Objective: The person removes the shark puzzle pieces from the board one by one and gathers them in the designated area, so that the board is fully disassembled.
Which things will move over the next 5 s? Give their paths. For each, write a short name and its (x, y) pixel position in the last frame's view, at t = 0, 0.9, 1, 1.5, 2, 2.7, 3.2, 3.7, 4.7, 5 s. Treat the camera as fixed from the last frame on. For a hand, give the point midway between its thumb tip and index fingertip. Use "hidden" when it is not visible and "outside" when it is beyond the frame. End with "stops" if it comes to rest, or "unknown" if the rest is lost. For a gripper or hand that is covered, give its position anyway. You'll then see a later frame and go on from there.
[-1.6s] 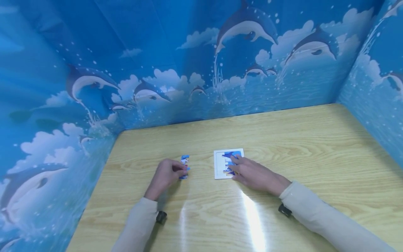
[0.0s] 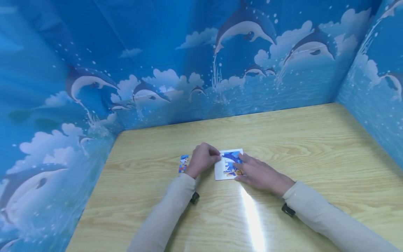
dark blue shark puzzle piece: (228, 155) (229, 156) (229, 156) (228, 155) (229, 155) (225, 154) (215, 155) (207, 155) (194, 156) (193, 156)
left hand: (220, 157) (224, 158) (224, 158) (224, 158) (223, 157) (218, 155) (209, 155) (200, 155) (187, 157) (186, 157)

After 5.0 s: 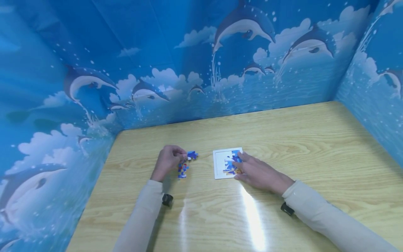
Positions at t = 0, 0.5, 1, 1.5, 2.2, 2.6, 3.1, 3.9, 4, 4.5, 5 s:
left hand: (185, 156) (187, 157) (188, 157) (191, 156) (203, 157) (216, 158) (224, 161) (226, 161) (226, 161) (225, 160) (219, 160)

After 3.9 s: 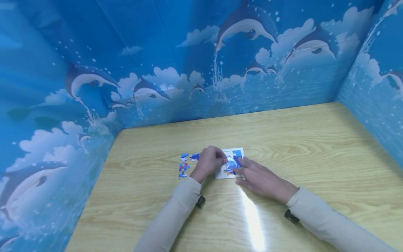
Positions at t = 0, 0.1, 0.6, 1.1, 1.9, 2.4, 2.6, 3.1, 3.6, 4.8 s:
white and light blue puzzle piece: (230, 163) (231, 163) (230, 163) (225, 162) (208, 162) (199, 162) (196, 163) (193, 165) stops
left hand: (227, 161) (227, 161) (226, 160) (220, 159) (203, 159) (194, 160) (191, 161) stops

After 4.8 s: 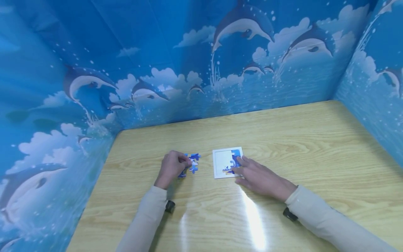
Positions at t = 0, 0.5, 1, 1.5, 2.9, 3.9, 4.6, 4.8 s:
blue and orange puzzle piece: (228, 171) (228, 171) (228, 171) (228, 171) (230, 170) (227, 170) (213, 172) (208, 173)
left hand: (190, 163) (202, 164) (221, 167) (227, 171) (226, 170) (223, 168) (208, 169) (204, 170)

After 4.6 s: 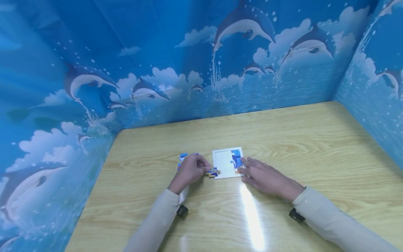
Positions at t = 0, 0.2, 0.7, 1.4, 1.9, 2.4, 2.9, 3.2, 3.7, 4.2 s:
blue and orange puzzle piece: (213, 172) (209, 173) (201, 174) (195, 176) stops
left hand: (208, 169) (204, 169) (196, 170) (189, 173) (188, 174) (189, 175) (192, 172) (202, 165) (221, 158) (231, 157)

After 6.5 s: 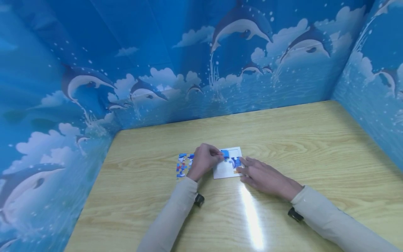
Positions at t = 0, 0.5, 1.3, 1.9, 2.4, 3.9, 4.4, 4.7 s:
sky blue corner puzzle piece: (225, 154) (213, 154) (204, 154) stops
left hand: (222, 157) (210, 157) (201, 157) (201, 157) (203, 157) (230, 163) stops

